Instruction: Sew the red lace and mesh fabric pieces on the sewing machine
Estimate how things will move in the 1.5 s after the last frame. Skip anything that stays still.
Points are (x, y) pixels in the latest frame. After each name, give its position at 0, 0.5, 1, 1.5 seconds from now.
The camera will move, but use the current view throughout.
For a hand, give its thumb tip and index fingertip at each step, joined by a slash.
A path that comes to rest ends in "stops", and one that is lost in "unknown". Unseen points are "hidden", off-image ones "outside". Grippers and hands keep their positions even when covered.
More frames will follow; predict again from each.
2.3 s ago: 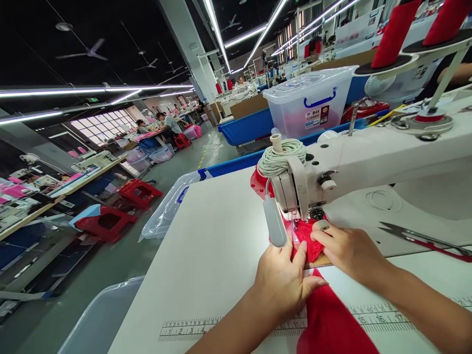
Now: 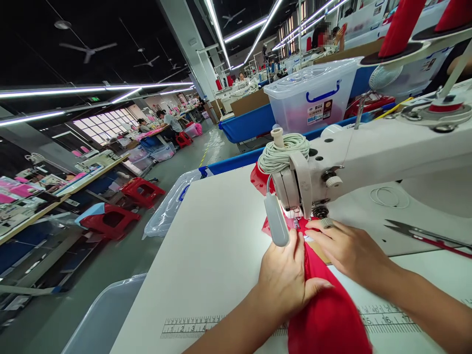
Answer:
left hand: (344, 290)/(307, 239) (343, 291)/(308, 241) (338, 285)/(307, 239) (337, 283)/(307, 237)
right hand: (323, 238)/(308, 238) (322, 242)/(306, 245) (320, 239)/(307, 243) (323, 238)/(313, 246)

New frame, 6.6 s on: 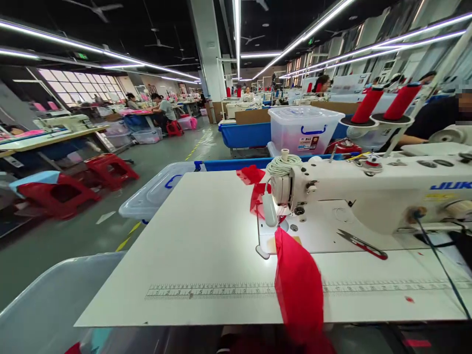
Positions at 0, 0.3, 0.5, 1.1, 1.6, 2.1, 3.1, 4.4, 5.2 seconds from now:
red lace and mesh fabric piece: (299, 285) (300, 284) (302, 284) (308, 272) (312, 267) (301, 272) (294, 254) (301, 280) (290, 278)

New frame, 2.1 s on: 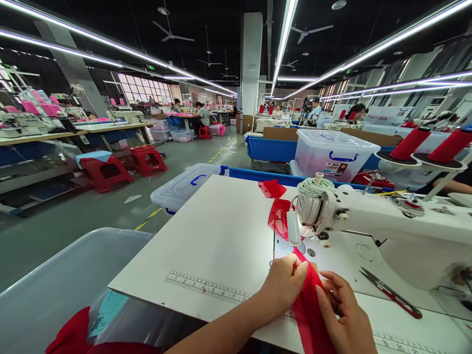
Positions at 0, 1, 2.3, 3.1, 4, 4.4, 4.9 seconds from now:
red lace and mesh fabric piece: (311, 303) (305, 281) (309, 312) (296, 306) (298, 315) stops
left hand: (305, 265)/(302, 280) (290, 277)/(295, 263) (297, 284)/(306, 283) (285, 257)/(278, 258) (289, 258)/(295, 264) (286, 255)/(292, 259) (289, 252)/(292, 259)
right hand: (318, 286)/(319, 276) (319, 272)/(310, 269) (332, 281)/(327, 272) (312, 269)/(299, 261) (315, 269)/(298, 255) stops

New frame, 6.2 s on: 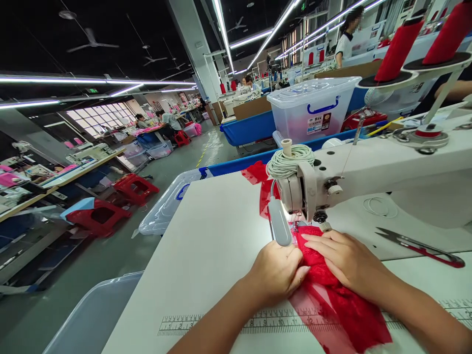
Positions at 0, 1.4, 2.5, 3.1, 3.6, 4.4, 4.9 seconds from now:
red lace and mesh fabric piece: (332, 290) (329, 281) (331, 283) (329, 281) (324, 273) (320, 274) (317, 251)
left hand: (307, 267)/(297, 268) (321, 282)/(302, 238) (335, 313)/(306, 254) (333, 301)/(307, 248) (324, 282)/(303, 241) (295, 280)/(306, 286) (296, 251)/(301, 255)
right hand: (329, 253)/(304, 245) (324, 245)/(301, 236) (335, 255)/(319, 263) (325, 246)/(315, 254) (321, 243)/(312, 248) (359, 302)/(312, 270) (327, 251)/(321, 251)

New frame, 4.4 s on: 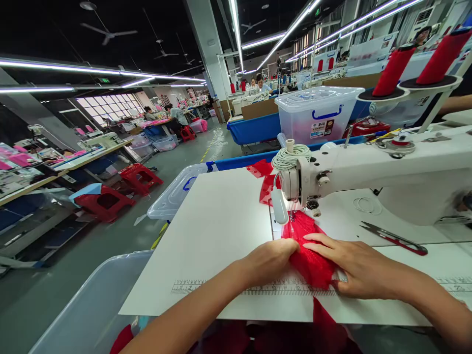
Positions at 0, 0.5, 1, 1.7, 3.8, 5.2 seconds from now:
red lace and mesh fabric piece: (308, 251) (307, 232) (308, 229) (306, 240) (309, 237) (306, 241)
left hand: (287, 254)/(296, 259) (290, 232)/(294, 235) (294, 240)/(291, 235) (286, 233)/(286, 243) (318, 269)/(299, 231) (318, 269)/(299, 232)
right hand: (337, 273)/(302, 248) (316, 232)/(311, 233) (320, 226)/(311, 221) (317, 237)/(316, 244) unknown

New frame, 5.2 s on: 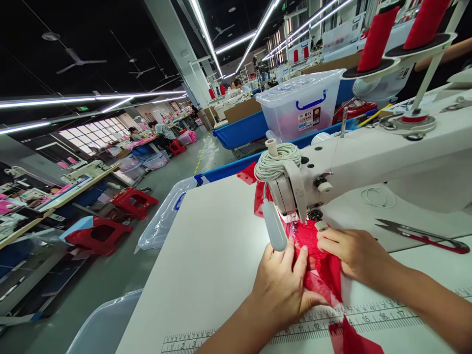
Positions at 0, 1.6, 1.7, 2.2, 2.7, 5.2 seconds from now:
red lace and mesh fabric piece: (317, 259) (315, 239) (317, 241) (318, 235) (321, 233) (316, 251)
left hand: (340, 306)/(307, 249) (293, 243)/(297, 250) (295, 253)/(300, 249) (297, 238)/(298, 247) unknown
right hand: (346, 254)/(327, 256) (322, 234)/(325, 245) (323, 234)/(324, 242) (339, 233)/(326, 226) (345, 227)/(327, 220) unknown

